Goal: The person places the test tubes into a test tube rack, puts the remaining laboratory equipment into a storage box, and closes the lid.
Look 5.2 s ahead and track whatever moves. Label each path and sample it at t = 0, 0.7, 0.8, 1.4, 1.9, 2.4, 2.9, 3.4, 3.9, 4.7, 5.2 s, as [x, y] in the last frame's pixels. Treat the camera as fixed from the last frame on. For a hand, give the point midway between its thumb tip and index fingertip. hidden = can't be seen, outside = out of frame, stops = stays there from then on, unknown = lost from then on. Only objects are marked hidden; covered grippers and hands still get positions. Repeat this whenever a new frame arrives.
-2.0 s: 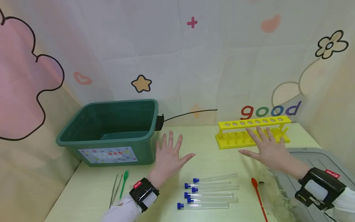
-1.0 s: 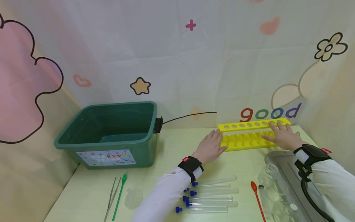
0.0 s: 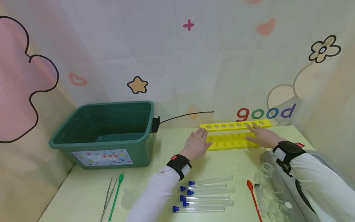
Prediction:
yellow test tube rack: [235, 135] [211, 141] [210, 141] [210, 141] [208, 144] [207, 150] [206, 154] stops
left hand: [210, 136] [186, 139] [185, 139] [183, 130] [179, 134] [177, 139] [175, 142] stops
right hand: [244, 132] [223, 139] [224, 139] [235, 130] [234, 135] [234, 138] [234, 143] [233, 146] unknown

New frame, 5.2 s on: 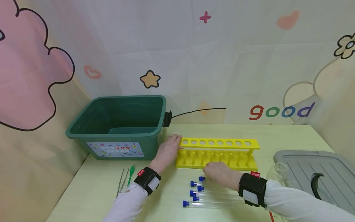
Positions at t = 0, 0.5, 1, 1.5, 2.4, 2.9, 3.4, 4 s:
clear test tube with blue cap: [221, 178] [221, 177] [213, 169] [206, 145] [188, 126] [186, 127] [185, 132] [185, 138]
right hand: [209, 171] [206, 169] [202, 164] [200, 138] [191, 119] [189, 121] [188, 124] [188, 130]

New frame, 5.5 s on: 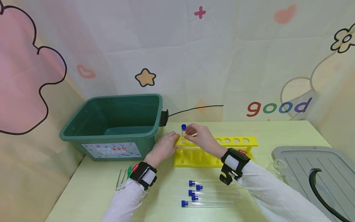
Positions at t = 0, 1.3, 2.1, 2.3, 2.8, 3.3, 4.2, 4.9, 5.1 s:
clear test tube with blue cap: [212, 183] [212, 183] [212, 183] [212, 183] [212, 183] [212, 182] [203, 171] [197, 148] [196, 142]
right hand: [187, 133] [198, 144] [203, 174] [204, 175] [203, 176] [204, 175] [197, 168] [193, 145] [194, 138]

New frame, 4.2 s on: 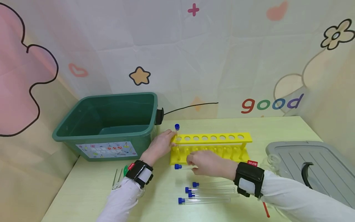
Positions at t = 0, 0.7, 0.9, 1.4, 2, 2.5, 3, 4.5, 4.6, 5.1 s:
clear test tube with blue cap: [199, 168] [192, 145] [191, 139] [190, 127] [190, 121] [187, 123] [188, 126] [187, 140] stops
right hand: [193, 166] [189, 143] [190, 135] [190, 125] [190, 120] [188, 120] [189, 122] [189, 133] stops

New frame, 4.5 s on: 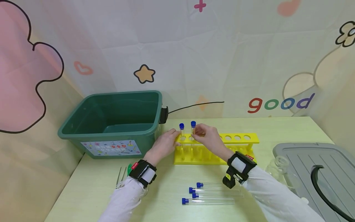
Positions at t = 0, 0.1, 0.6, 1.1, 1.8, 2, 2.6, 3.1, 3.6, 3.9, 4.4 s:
right hand: [194, 133] [194, 133] [194, 132] [196, 127] [203, 127] [204, 133] [205, 163] [209, 177] [211, 178] [211, 178] [211, 174]

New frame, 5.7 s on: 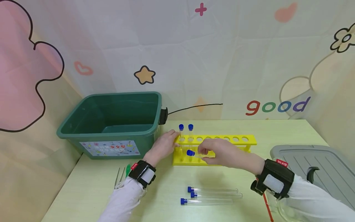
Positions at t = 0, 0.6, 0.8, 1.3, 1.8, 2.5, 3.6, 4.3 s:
clear test tube with blue cap: [209, 159] [207, 139] [206, 134] [203, 121] [203, 125] [201, 136] [201, 141] [200, 143]
right hand: [202, 155] [204, 135] [205, 130] [205, 119] [204, 121] [203, 130] [202, 135] [209, 122]

